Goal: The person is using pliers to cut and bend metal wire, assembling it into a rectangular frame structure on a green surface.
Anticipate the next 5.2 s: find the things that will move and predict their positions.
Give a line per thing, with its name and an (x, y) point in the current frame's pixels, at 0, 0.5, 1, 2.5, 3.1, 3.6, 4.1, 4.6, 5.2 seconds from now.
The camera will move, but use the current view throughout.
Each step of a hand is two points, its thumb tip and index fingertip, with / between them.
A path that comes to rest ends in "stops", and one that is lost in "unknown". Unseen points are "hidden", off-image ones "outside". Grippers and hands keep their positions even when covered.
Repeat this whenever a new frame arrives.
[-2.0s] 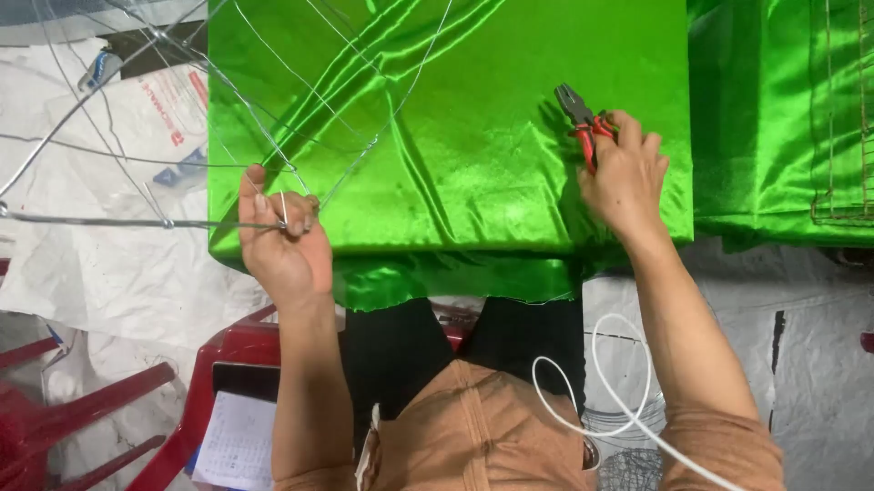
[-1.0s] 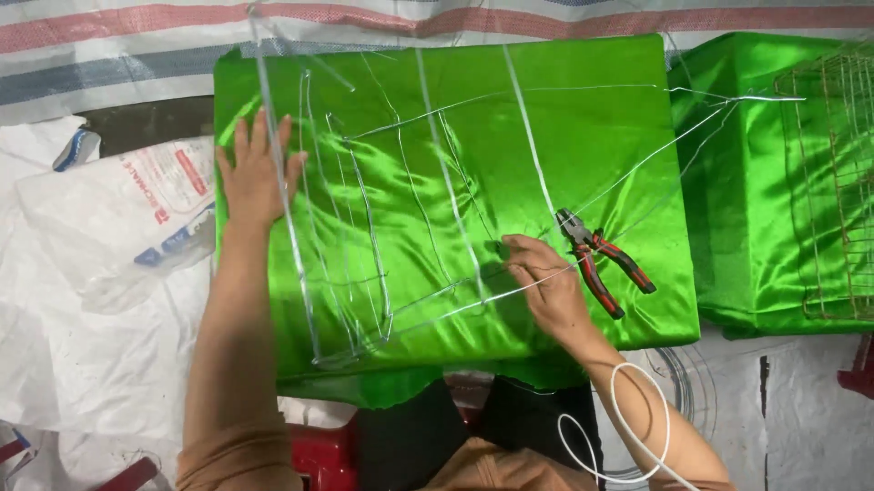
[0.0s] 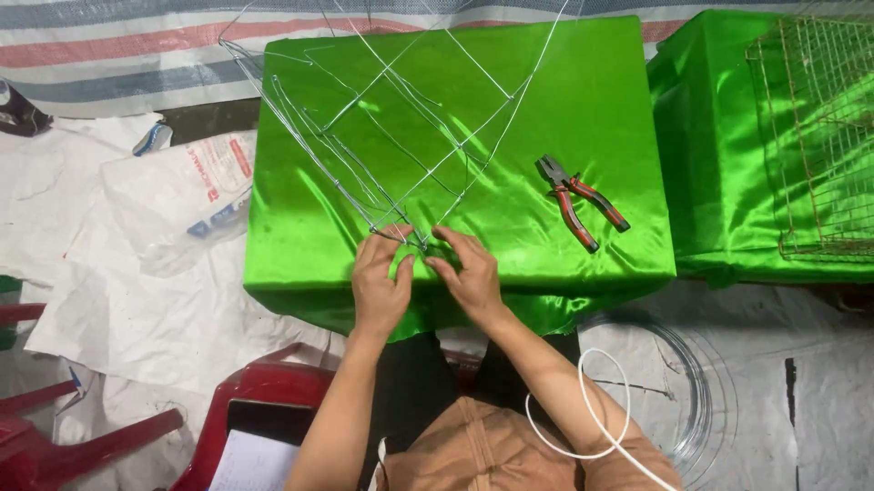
silver wire cage frame: (396, 123) (390, 122) (387, 117) (387, 111) (389, 114) (408, 114) (415, 118) (424, 113) (420, 107)
left hand: (411, 257)/(412, 230) (408, 248)/(393, 226) (422, 247)/(423, 244) (403, 225)/(405, 221) (341, 121)/(339, 149) (289, 193)/(308, 189) (347, 214)/(348, 199) (338, 202)/(350, 200) (337, 192)/(326, 169)
right hand: (427, 259)/(434, 230) (409, 251)/(413, 233) (418, 242)/(408, 238) (418, 238)/(410, 233) (407, 234)/(410, 206) (536, 130)/(544, 103) (504, 186)/(523, 145) (506, 190)/(507, 163) (533, 146)/(519, 137)

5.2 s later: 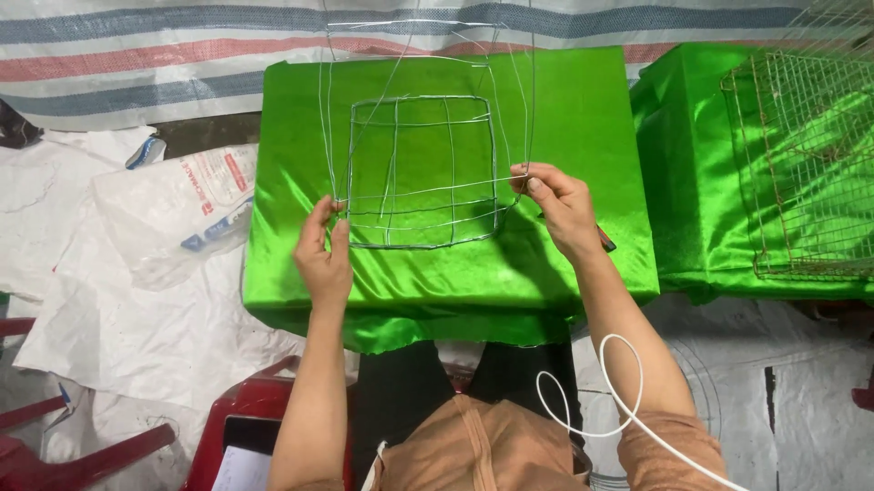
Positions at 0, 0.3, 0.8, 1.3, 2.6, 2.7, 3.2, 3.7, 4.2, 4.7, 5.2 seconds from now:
silver wire cage frame: (423, 143) (425, 138) (420, 137) (422, 134) (403, 142) (410, 141) (415, 139) (426, 135) (425, 141) stops
left hand: (342, 221)/(332, 199) (340, 215)/(344, 209) (338, 194)/(343, 187) (332, 199)/(340, 190) (287, 186)/(311, 202) (309, 184)/(326, 202) (317, 182)/(334, 200) (330, 196)/(348, 203) (327, 73)/(323, 60) (335, 70)/(344, 66) (335, 65)/(345, 63)
right hand: (529, 181)/(516, 172) (526, 171)/(516, 169) (527, 172)/(513, 169) (534, 168)/(513, 169) (496, 212)/(491, 190) (503, 208)/(502, 188) (515, 206)/(503, 201) (515, 93)/(514, 84) (495, 73)/(497, 64) (492, 77)/(493, 72) (500, 79)/(496, 80)

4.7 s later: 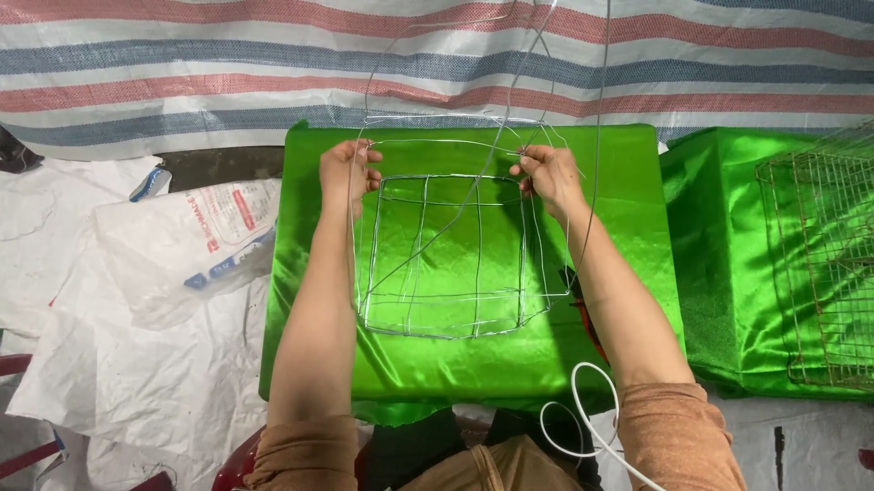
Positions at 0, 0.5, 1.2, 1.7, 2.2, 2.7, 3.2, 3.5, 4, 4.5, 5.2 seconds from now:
silver wire cage frame: (453, 225) (452, 225) (451, 227) (443, 230) (437, 224) (439, 222) (419, 219) (423, 217) (429, 216) (432, 218) (441, 232)
left hand: (361, 150)/(370, 145) (361, 147)/(371, 143) (464, 374)/(469, 371) (508, 214)/(510, 180) (503, 196)/(507, 200) (504, 196)/(511, 193) (501, 193)/(506, 198) (500, 190)/(503, 197) (506, 190)/(509, 197) (514, 190)/(512, 189) (525, 177)/(539, 171)
right hand: (523, 160)/(522, 151) (529, 159)/(524, 157) (529, 171)/(525, 162) (517, 175)/(522, 174) (519, 174)/(524, 172) (529, 175)/(527, 169) (513, 153)/(512, 153) (525, 157)/(524, 146) (527, 153)/(531, 138) (526, 161)/(525, 156) (536, 168)/(541, 160)

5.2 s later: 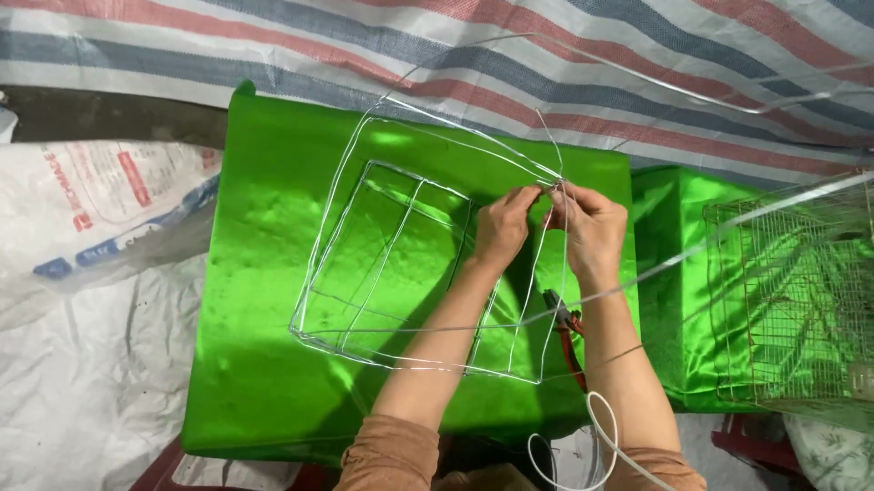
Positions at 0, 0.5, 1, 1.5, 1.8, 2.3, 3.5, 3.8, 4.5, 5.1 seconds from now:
silver wire cage frame: (430, 245) (431, 244) (436, 242) (426, 234) (437, 239) (443, 247) (427, 247) (427, 244) (455, 266) (451, 261)
left hand: (527, 198)/(543, 193) (531, 199)/(547, 194) (471, 287)/(486, 256) (277, 207)/(279, 168) (353, 134)/(355, 105) (308, 169)/(320, 153) (304, 191)/(320, 180) (305, 193)/(320, 178) (378, 388)/(336, 362) (396, 373)/(388, 371)
right hand: (552, 194)/(557, 185) (546, 199)/(549, 192) (557, 194)/(557, 185) (537, 169)/(534, 162) (573, 190)/(572, 173) (573, 271)/(565, 249) (486, 135)/(483, 133) (484, 135)/(480, 136) (551, 317)/(585, 292) (454, 345)/(457, 341)

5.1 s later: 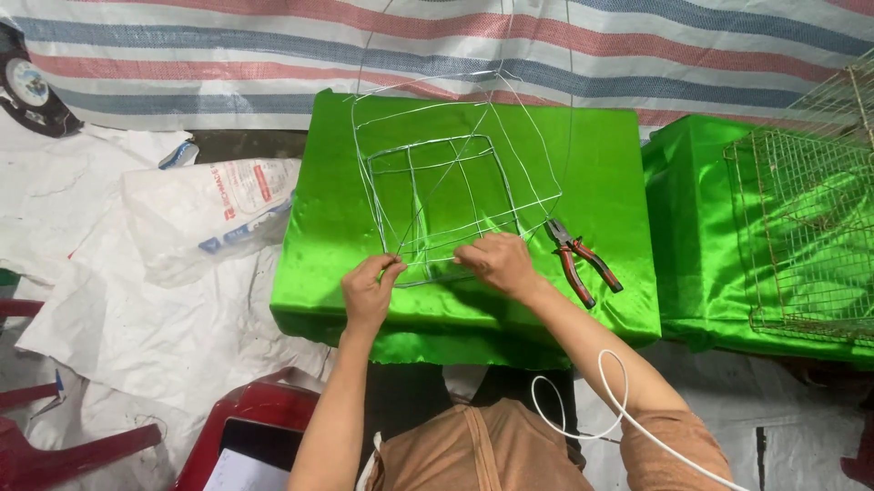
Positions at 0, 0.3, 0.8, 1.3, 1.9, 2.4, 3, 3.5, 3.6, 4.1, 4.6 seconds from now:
left hand: (406, 264)/(400, 263) (404, 259)/(398, 257) (407, 242)/(380, 219) (382, 241)/(379, 229) (375, 233)/(378, 222) (371, 226)/(378, 222) (375, 236)/(381, 227) (382, 240)/(388, 232) (383, 239)/(390, 231) (381, 244)/(385, 236) (347, 125)/(353, 117)
right hand: (457, 256)/(461, 256) (457, 257)/(467, 257) (579, 196)/(583, 174) (554, 199)/(540, 199) (554, 212)/(538, 212) (547, 217)/(533, 219) (445, 235)/(436, 230) (364, 182)/(362, 183) (367, 173)/(365, 177) (538, 166)/(524, 150) (546, 86)/(542, 88)

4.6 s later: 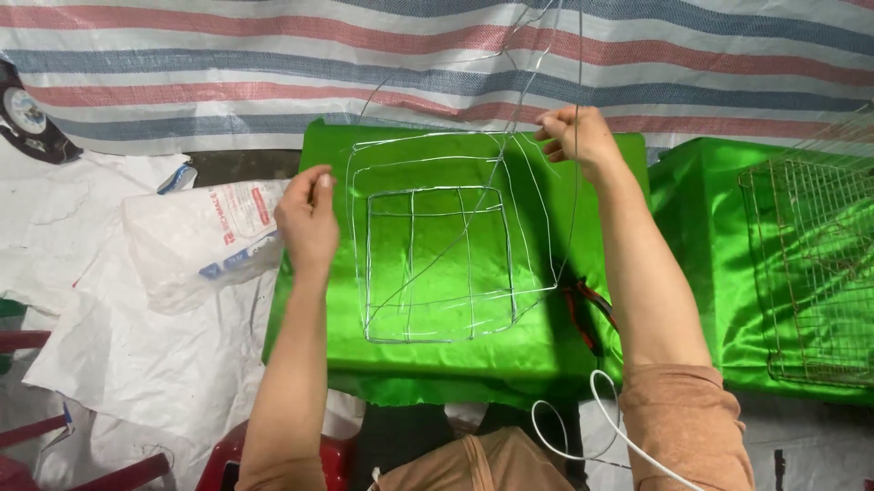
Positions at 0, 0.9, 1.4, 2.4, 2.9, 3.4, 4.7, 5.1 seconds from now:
silver wire cage frame: (448, 236) (422, 244) (414, 243) (427, 242) (438, 250) stops
left hand: (327, 183)/(334, 173) (491, 161)/(481, 145) (502, 138)/(505, 132) (507, 144)/(509, 131) (457, 347)/(433, 290) unknown
right hand: (542, 121)/(538, 121) (494, 151)/(491, 142) (495, 156)/(490, 152) (514, 124)/(509, 118) (612, 186)/(604, 174) (580, 292)/(575, 277) (535, 314)/(528, 300) (510, 329)/(535, 300)

